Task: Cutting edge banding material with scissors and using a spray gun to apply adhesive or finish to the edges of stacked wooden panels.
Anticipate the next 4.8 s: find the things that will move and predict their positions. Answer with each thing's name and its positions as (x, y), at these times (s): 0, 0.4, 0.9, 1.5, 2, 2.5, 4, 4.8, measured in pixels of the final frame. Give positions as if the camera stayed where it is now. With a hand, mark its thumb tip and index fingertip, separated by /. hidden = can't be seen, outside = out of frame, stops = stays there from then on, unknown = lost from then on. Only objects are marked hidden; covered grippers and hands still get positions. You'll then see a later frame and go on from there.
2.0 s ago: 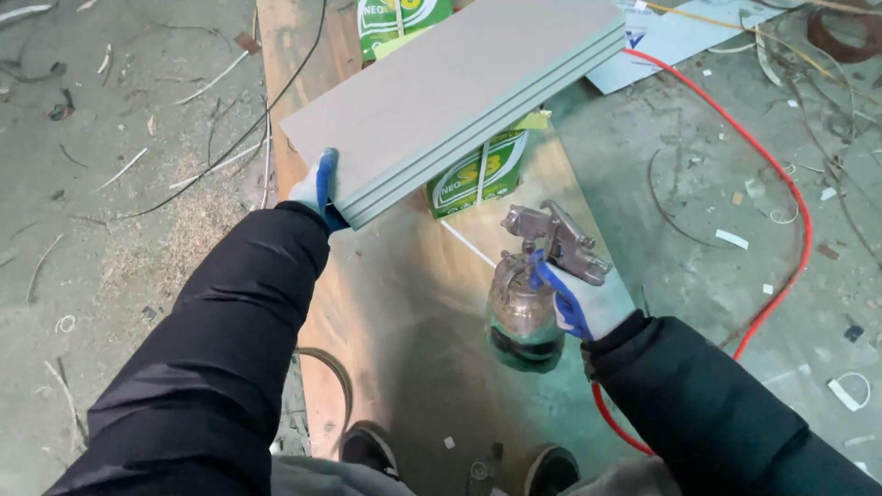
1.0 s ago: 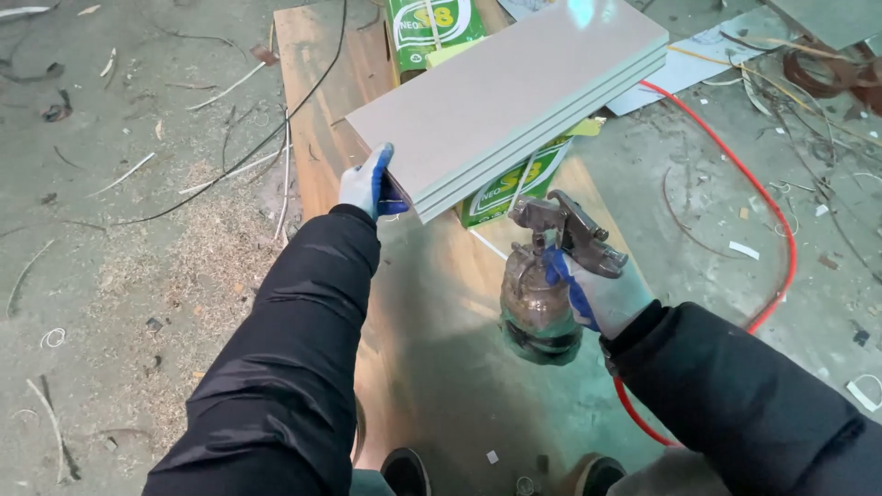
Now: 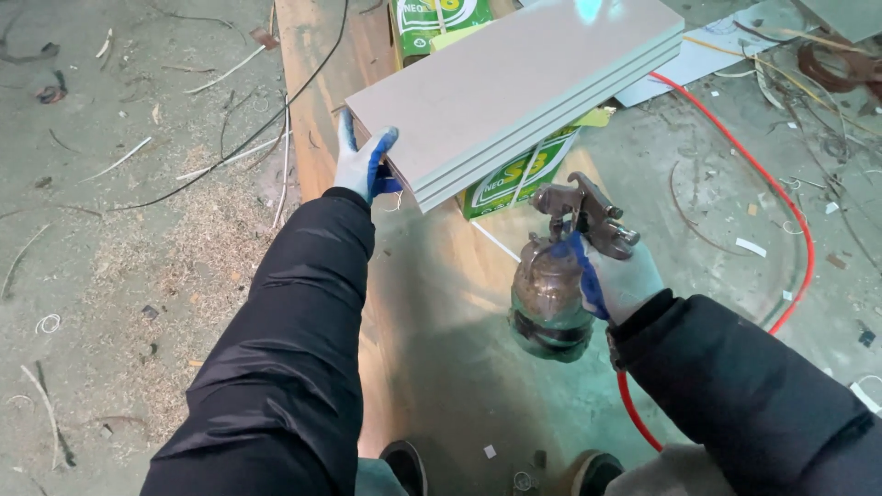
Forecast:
metal spray gun with cup and red hose: (562, 269) (575, 275) (568, 259) (573, 262) (581, 274) (577, 268) (589, 261) (589, 261)
left hand: (402, 123)/(345, 113) (371, 93)/(342, 97) (358, 95)/(343, 91) (360, 93)/(349, 90) (377, 92)/(342, 84) (386, 98)/(341, 85) (379, 98)/(350, 87) (382, 97)/(354, 84)
right hand: (572, 234)/(577, 252) (584, 234)/(592, 260) (593, 216)/(605, 246) (588, 231)/(586, 226) (586, 281)/(601, 274) (588, 249)/(635, 231) (437, 179)/(448, 185) (435, 181)/(443, 182)

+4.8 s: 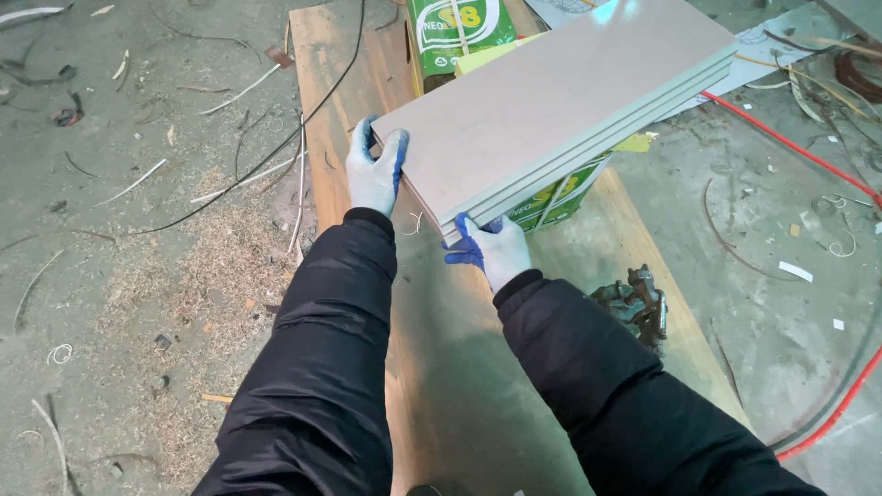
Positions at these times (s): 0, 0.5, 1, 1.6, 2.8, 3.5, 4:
left hand: (402, 129)/(372, 115) (394, 129)/(373, 124) (393, 127)/(373, 121) (388, 124)/(375, 121) (391, 125)/(386, 128) (390, 123)/(385, 126) (390, 120)/(380, 123)
right hand: (459, 217)/(467, 216) (468, 220)/(468, 223) (468, 217)/(466, 227) (467, 215)/(467, 225) (462, 208)/(479, 233) (461, 207)/(475, 230) (489, 198)/(477, 211)

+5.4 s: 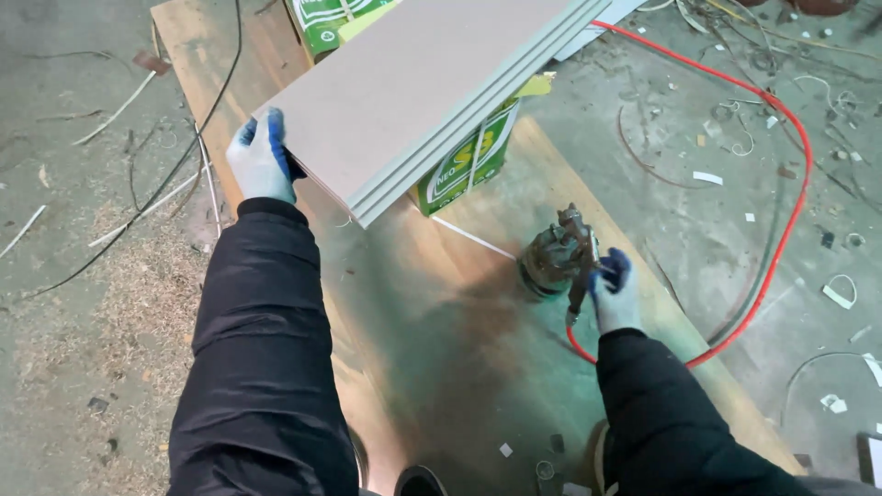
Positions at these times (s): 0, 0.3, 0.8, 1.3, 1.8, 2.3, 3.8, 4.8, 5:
metal spray gun with cup and red hose: (561, 258) (561, 258) (547, 248) (507, 218) (516, 265) (507, 263) (507, 275) (506, 272) (512, 259)
stack of pale laminated panels: (430, 83) (439, 80) (437, 73) (448, 71) (441, 72) stops
left hand: (276, 107)/(270, 116) (280, 108)/(274, 115) (276, 107)/(270, 115) (272, 102)/(279, 115) (264, 95)/(276, 112) (281, 100)/(275, 109) (282, 101)/(266, 104) (279, 102)/(260, 97) (279, 102)/(260, 96)
right hand: (589, 269)/(611, 249) (573, 259)/(588, 255) (563, 229)/(568, 239) (564, 143)/(542, 165) (554, 184)/(550, 199) (540, 178)/(538, 197) (536, 191)/(542, 218) (537, 194)/(546, 224) (531, 182)/(541, 215)

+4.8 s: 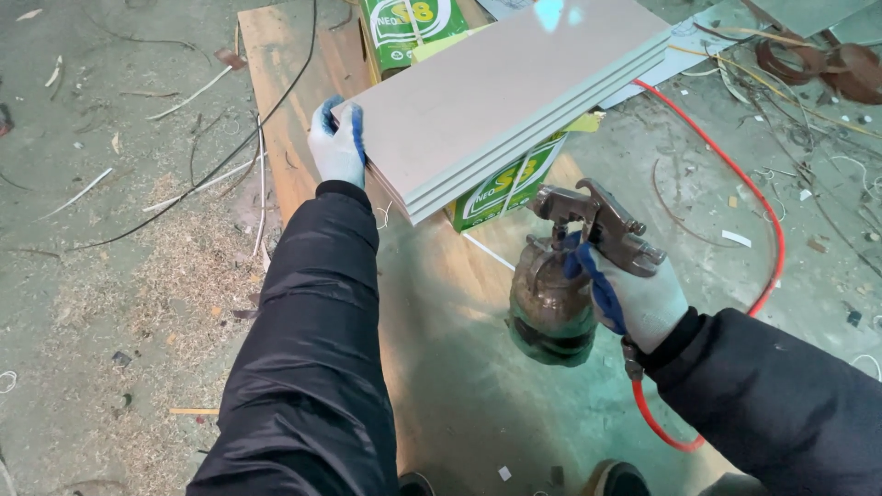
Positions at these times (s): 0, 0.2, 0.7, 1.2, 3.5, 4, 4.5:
metal spray gun with cup and red hose: (566, 271) (572, 261) (576, 266) (597, 303) (612, 309) stops
stack of pale laminated panels: (502, 101) (503, 100) (501, 96) (495, 97) (487, 96) (495, 84) (492, 80)
left hand: (355, 104)/(337, 98) (355, 104)/(337, 97) (355, 102)/(335, 94) (367, 121)/(320, 96) (380, 143)/(359, 168) (372, 171)/(358, 168) (387, 130)/(383, 135)
right hand: (589, 215)/(595, 244) (586, 204)/(591, 235) (588, 204)/(595, 237) (612, 320)/(615, 314) (674, 28)/(643, 27) (671, 97)/(671, 83) (629, 407)/(653, 331)

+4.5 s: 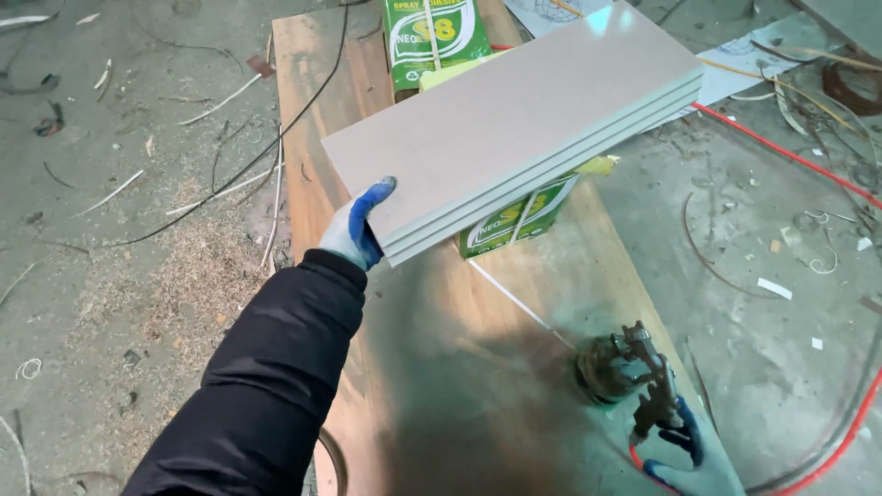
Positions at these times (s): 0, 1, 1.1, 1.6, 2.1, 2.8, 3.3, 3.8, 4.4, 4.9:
metal spray gun with cup and red hose: (627, 372) (607, 270) (589, 265) (568, 259) (553, 274) (531, 291) (517, 296) (522, 298) (517, 303) (528, 299)
left hand: (396, 175)/(395, 176) (404, 179)/(397, 185) (405, 178)/(397, 184) (411, 174)/(394, 182) (420, 175)/(398, 183) (413, 175)/(397, 184) stops
right hand: (641, 478)/(677, 396) (621, 235)/(630, 256) (591, 222)/(601, 234) (564, 222)/(565, 224) (549, 243)/(551, 244) (521, 264)/(527, 264) (505, 273)/(515, 273) (495, 264)/(502, 271) (507, 272)/(518, 268) (505, 268)/(517, 266)

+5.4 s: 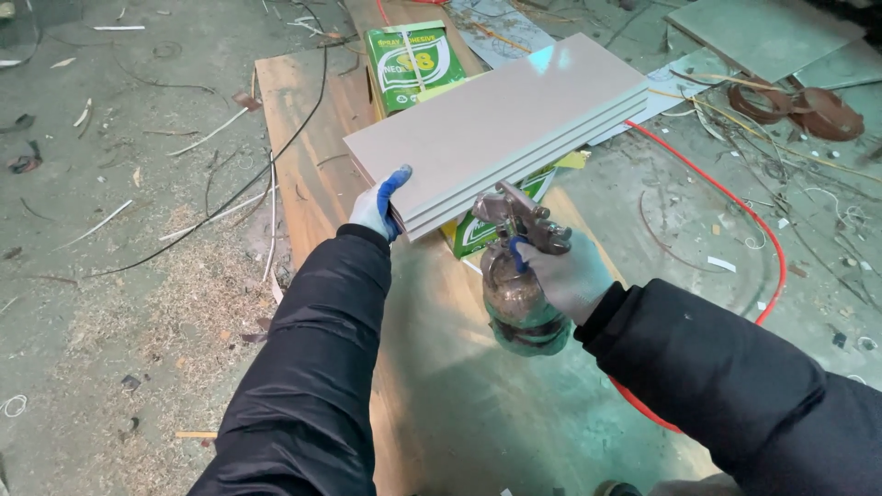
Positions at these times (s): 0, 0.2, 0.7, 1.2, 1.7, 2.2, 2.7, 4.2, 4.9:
right hand: (506, 238)/(511, 239) (506, 245)/(514, 246) (509, 243)/(518, 246) (504, 247)/(519, 238) (507, 243)/(520, 234) (511, 242)/(518, 239) (507, 246)/(516, 242) (533, 249)/(544, 244) (516, 253)/(522, 263)

